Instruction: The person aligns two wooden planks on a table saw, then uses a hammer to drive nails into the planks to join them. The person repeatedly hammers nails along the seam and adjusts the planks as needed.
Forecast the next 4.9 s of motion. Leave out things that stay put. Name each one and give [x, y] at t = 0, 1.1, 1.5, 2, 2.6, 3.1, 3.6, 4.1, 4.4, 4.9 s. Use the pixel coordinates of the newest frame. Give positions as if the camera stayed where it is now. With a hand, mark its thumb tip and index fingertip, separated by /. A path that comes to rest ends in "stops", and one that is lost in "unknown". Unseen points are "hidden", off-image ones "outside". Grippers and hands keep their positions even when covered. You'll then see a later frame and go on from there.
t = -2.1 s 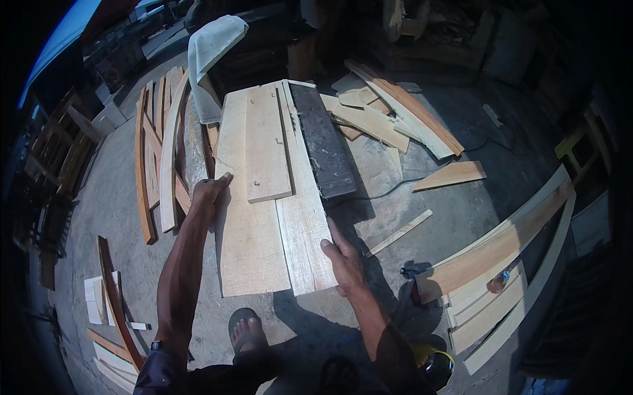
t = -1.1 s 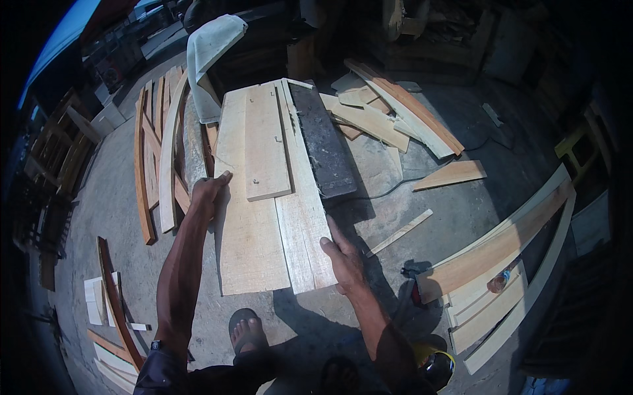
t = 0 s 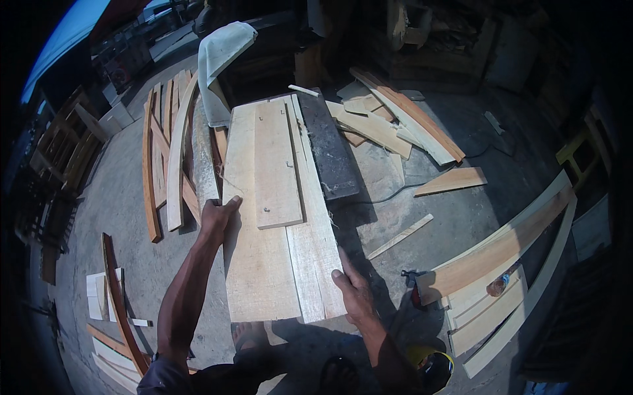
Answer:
panel of joined pale wooden planks: [280, 202] [292, 298] [310, 257] [306, 238] [317, 216] [317, 201] [312, 204] [304, 200] [304, 198] [302, 194]
left hand: [238, 197]/[228, 206] [263, 336]/[267, 333] [290, 296]/[302, 296] [184, 215]/[187, 223] [215, 191]/[211, 176] [216, 175]/[213, 163] [222, 156]/[223, 143] [227, 140]/[231, 129] [227, 136]/[232, 127] [228, 132]/[233, 126]
right hand: [333, 272]/[337, 250] [394, 358]/[395, 338] [449, 317]/[454, 300] [444, 299]/[453, 284] [460, 213]/[465, 208] [454, 217]/[458, 208] [447, 255]/[459, 244] [422, 269]/[440, 265] [419, 271]/[437, 261] [417, 272]/[433, 260]

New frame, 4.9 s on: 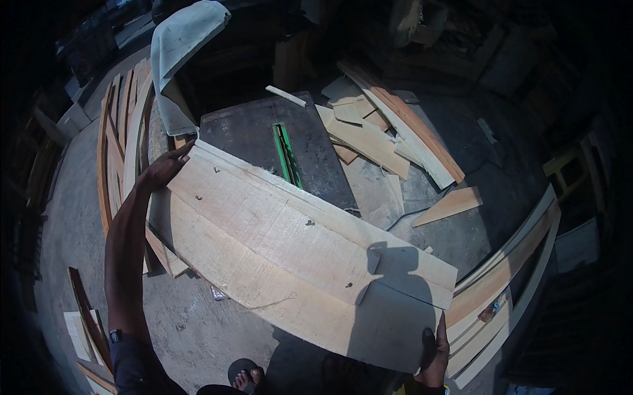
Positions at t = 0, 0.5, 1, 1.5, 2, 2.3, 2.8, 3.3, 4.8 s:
panel of joined pale wooden planks: [297, 253] [296, 249] [296, 245] [296, 239] [289, 293] [292, 287] [289, 285] [277, 280] [108, 308]
thin pale wood offcut strip: hidden hidden hidden hidden [233, 205] [248, 200] [48, 150] [360, 81] hidden
left hand: [189, 154]/[195, 142] [189, 151]/[196, 138] [191, 147]/[196, 133] [192, 143]/[197, 129] [174, 195]/[177, 179] [185, 176]/[193, 185] unknown
right hand: [426, 331]/[438, 310] [423, 329]/[436, 306] [423, 326]/[434, 304] [422, 324]/[432, 303] [434, 345]/[447, 328] [430, 347]/[445, 331] [416, 354]/[430, 337] [382, 362]/[398, 345] [357, 342]/[358, 334]

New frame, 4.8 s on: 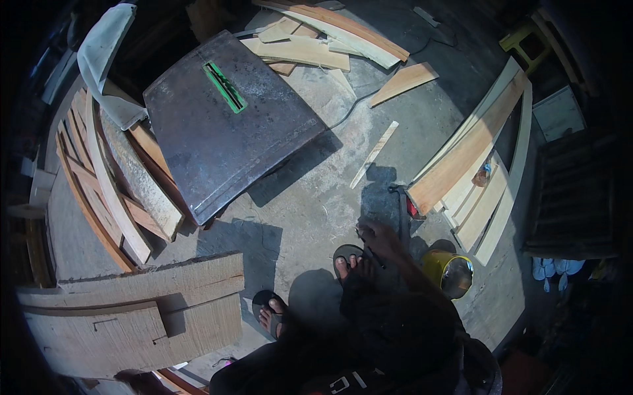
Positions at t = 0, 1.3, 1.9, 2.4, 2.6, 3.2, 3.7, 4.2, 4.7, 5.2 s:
panel of joined pale wooden planks: [139, 316] [221, 275] [221, 271] stops
narrow wooden batten with bark edge: [375, 154] [312, 214] [290, 223] [282, 222] [297, 228] [294, 227] [288, 228] [282, 227] stops
left hand: [189, 322]/[197, 322] [194, 246]/[184, 250] [278, 276]/[265, 244] [292, 258]/[273, 225] [292, 244]/[284, 220] [293, 240]/[285, 222] [307, 239]/[290, 219] [348, 267]/[346, 256] [276, 200]/[273, 199] [277, 205]/[276, 203]
right hand: [359, 235]/[357, 228] [344, 239]/[346, 227] [319, 251]/[320, 233] [303, 258]/[300, 232] [336, 251]/[338, 227] [448, 275]/[450, 272] [461, 267]/[463, 264] [362, 256]/[360, 241] [383, 255]/[388, 245] [413, 240]/[420, 232]

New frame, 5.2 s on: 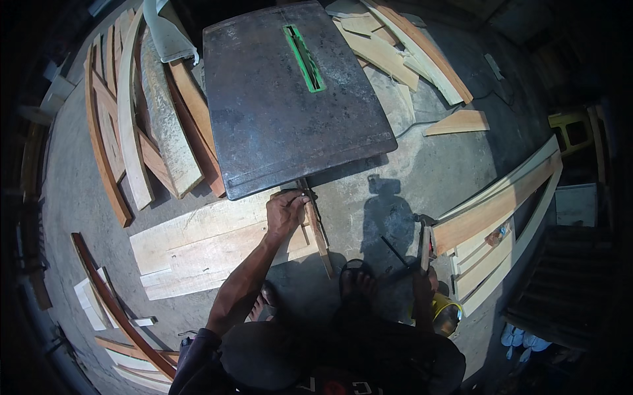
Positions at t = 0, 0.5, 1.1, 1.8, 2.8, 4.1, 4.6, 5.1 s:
claw hammer with wooden handle: [425, 245] [345, 218] [334, 217] [330, 220] [320, 244] [349, 224] [320, 219] [337, 232]
left hand: [305, 198]/[304, 195] [306, 200]/[304, 194] [307, 200]/[305, 195] [320, 220]/[298, 188] [320, 221]/[299, 188] [316, 222]/[289, 191] [314, 219]/[273, 189] unknown
right hand: [415, 272]/[423, 267] [355, 252]/[363, 236] [344, 245]/[350, 226] [341, 248]/[350, 229] [341, 250]/[346, 231] [351, 255]/[359, 238] [333, 248]/[337, 233] [336, 244]/[341, 229]

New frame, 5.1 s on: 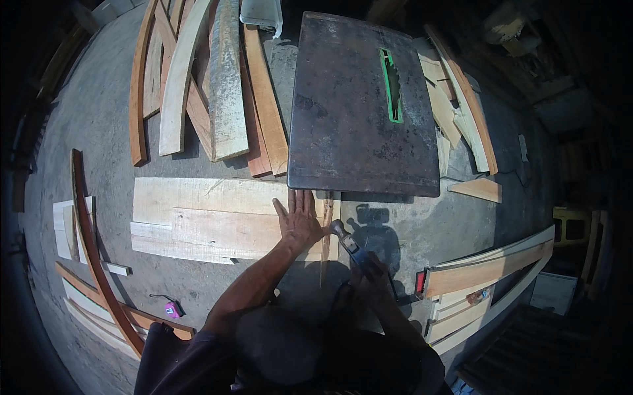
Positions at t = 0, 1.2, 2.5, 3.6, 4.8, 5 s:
claw hammer with wooden handle: [354, 249] [373, 224] [361, 246] [362, 245] [347, 269] [347, 270]
right hand: [350, 259]/[359, 248] [369, 250]/[378, 242] [414, 350]/[418, 346] [357, 277]/[363, 269] [347, 292]/[355, 286] [347, 290]/[354, 286]

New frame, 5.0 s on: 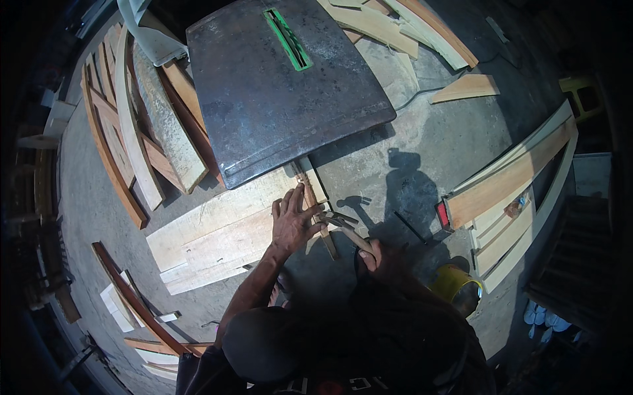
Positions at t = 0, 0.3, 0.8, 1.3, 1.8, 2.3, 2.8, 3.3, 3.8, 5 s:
claw hammer with wooden handle: [351, 234] [353, 231] [346, 233] [352, 230] [347, 230] [358, 238] [360, 236] [354, 226] [349, 227] [329, 232]
left hand: [323, 227]/[321, 209] [322, 222]/[317, 212] [321, 221]/[318, 213] [326, 231]/[319, 199] [327, 230]/[317, 197] [325, 230]/[317, 197] [324, 230]/[316, 199] [323, 230]/[315, 197] [323, 230]/[315, 197] [214, 244]/[202, 238]
right hand: [362, 254]/[368, 246] [363, 252]/[369, 245] [358, 252]/[366, 245] [363, 255]/[368, 243] [360, 246]/[368, 237] [363, 258]/[368, 247] [359, 250]/[368, 238] [357, 249]/[368, 241] [356, 248]/[365, 239] [358, 248]/[362, 235]

